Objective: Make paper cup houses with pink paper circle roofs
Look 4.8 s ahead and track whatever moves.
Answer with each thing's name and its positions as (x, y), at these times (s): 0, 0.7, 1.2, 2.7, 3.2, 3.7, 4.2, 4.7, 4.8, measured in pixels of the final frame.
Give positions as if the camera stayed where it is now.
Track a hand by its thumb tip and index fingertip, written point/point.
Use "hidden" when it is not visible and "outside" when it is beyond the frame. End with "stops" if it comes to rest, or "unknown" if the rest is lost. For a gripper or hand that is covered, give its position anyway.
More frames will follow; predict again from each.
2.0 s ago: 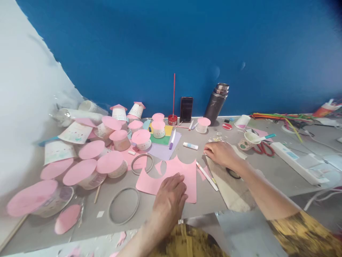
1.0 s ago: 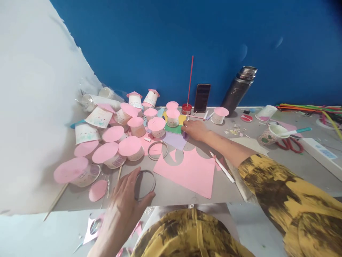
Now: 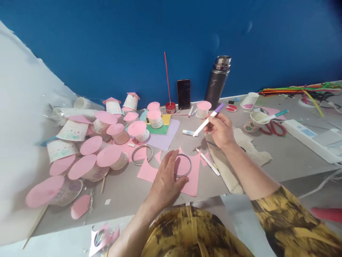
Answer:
white marker with purple cap: (209, 120) (202, 125) (198, 127) (198, 127) (197, 127) (198, 129) (197, 138) (197, 148) (198, 149)
left hand: (182, 177)/(178, 151) (179, 175)/(175, 157) (177, 178)/(185, 177) (173, 179)/(179, 175) (173, 182)/(179, 177) (171, 179)/(179, 179) stops
right hand: (207, 117)/(207, 118) (201, 121)/(202, 126) (199, 125)/(201, 129) (199, 126)/(201, 129) (198, 125)/(200, 128) (198, 126)/(200, 130) (194, 135)/(198, 140) (188, 145)/(197, 155) (187, 146)/(196, 156)

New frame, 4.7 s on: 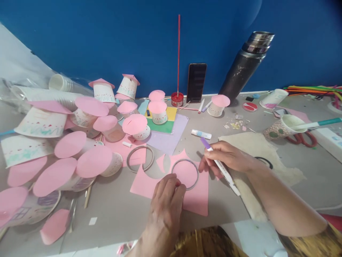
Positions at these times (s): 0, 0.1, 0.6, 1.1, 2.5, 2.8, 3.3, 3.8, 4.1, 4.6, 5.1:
white marker with purple cap: (218, 162) (219, 163) (219, 167) (219, 168) (208, 139) (201, 138) (182, 139) (201, 136) (206, 168) (206, 168) (212, 164)
left hand: (176, 195)/(186, 193) (176, 194)/(187, 194) (178, 191)/(186, 192) (179, 194)/(188, 190) (186, 182)/(187, 172) (188, 182)/(187, 178) (188, 182)/(187, 194) (185, 185)/(186, 198) (183, 192)/(187, 201) (180, 193)/(186, 201) (177, 192)/(188, 195)
right hand: (202, 153)/(212, 167) (201, 154)/(212, 168) (203, 161)/(208, 176) (202, 162)/(206, 176) (212, 131)/(208, 137) (196, 135)/(199, 137) (175, 135)/(182, 141) (197, 140)/(192, 134) (208, 175)/(194, 164) (207, 175)/(193, 162) (209, 170)/(198, 158)

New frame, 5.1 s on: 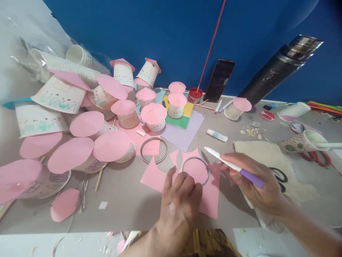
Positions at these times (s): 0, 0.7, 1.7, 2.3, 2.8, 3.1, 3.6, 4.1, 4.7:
white marker with purple cap: (235, 167) (194, 139) (217, 140) (246, 186) (245, 215) (243, 216) (234, 224) (268, 221) (246, 221)
left hand: (190, 189)/(200, 194) (189, 193)/(196, 199) (190, 186)/(195, 195) (194, 183)/(196, 191) (196, 184)/(196, 190) (188, 187)/(195, 193) (190, 187)/(192, 196) (186, 186)/(197, 187) (183, 180)/(198, 168)
right hand: (230, 172)/(221, 159) (189, 134)/(194, 143) (215, 134)/(217, 144) (245, 186)/(236, 183) (239, 211)/(233, 210) (237, 212)/(232, 212) (226, 220)/(220, 218) (267, 220)/(256, 213) (241, 221)/(234, 213)

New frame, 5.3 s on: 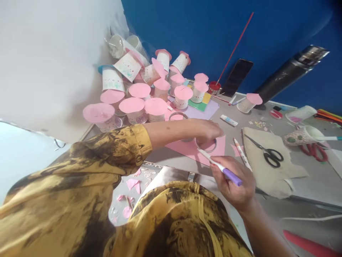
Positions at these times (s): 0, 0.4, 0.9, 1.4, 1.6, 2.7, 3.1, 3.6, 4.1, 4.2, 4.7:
large thin gray ring: (206, 142) (206, 142) (206, 143) (206, 141) (205, 141) (205, 141) (206, 141) (229, 120) (184, 158) (185, 158) (198, 147)
white marker with purple cap: (219, 166) (223, 167) (212, 166) (197, 155) (197, 153) (259, 158) (259, 158) (269, 163) (256, 147) (253, 143) (235, 139)
left hand: (199, 143)/(214, 142) (200, 141)/(212, 142) (200, 140)/(211, 142) (199, 141)/(205, 144) (197, 139)/(204, 144) (198, 140)/(211, 141) (200, 149)/(214, 141) (220, 135)/(237, 109) (176, 165)/(191, 148) (179, 167)/(194, 151) (191, 156)/(206, 143)
right hand: (214, 164)/(212, 161) (217, 165)/(215, 162) (207, 164)/(204, 161) (194, 155)/(193, 150) (195, 153)/(194, 148) (264, 155)/(253, 156) (264, 154)/(254, 154) (270, 163)/(260, 158) (258, 146)/(251, 145) (255, 141)/(248, 142) (230, 144)/(229, 134)

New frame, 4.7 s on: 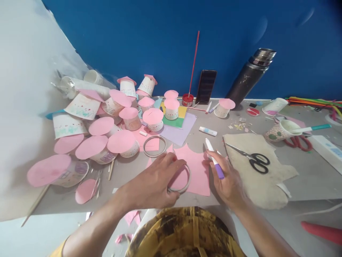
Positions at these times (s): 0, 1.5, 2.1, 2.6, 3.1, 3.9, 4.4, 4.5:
large thin gray ring: (178, 177) (192, 163) (190, 162) stops
white marker with purple cap: (214, 158) (219, 160) (235, 154) (236, 126) (218, 134) (211, 148) stops
left hand: (171, 191)/(186, 170) (189, 173)/(199, 156) (184, 173)/(195, 161) (190, 179)/(197, 184) (190, 178)/(193, 184) (192, 181)/(194, 187) stops
right hand: (211, 164)/(208, 153) (214, 166)/(211, 154) (232, 155)/(225, 151) (231, 122)/(231, 130) (215, 132)/(211, 130) (206, 152)/(200, 146) stops

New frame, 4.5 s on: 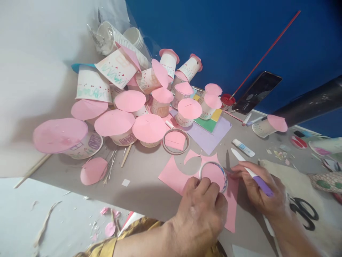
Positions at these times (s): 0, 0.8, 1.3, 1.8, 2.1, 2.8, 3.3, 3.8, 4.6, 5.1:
large thin gray ring: (213, 178) (213, 177) (213, 178) (212, 177) (213, 177) (213, 176) (214, 177) (214, 177) (222, 183) (215, 179)
white marker with purple cap: (252, 173) (227, 144) (209, 143) (237, 145) (265, 172) (273, 233) (276, 248) (291, 228) outside (243, 247)
left hand: (211, 201)/(215, 209) (213, 201)/(215, 208) (210, 202)/(214, 210) (209, 198)/(213, 209) (209, 194)/(216, 203) (209, 192)/(216, 197) (207, 188)/(214, 191) (204, 189)/(210, 199) (207, 186)/(221, 190) (199, 171)/(221, 173)
right hand: (242, 174)/(238, 164) (223, 143)/(220, 148) (204, 136)/(215, 149) (236, 138)/(233, 146) (263, 169)/(252, 171) (265, 226)/(259, 219) (261, 236)/(255, 230) (284, 224)/(272, 215) outside/(286, 254) (235, 256)/(231, 242)

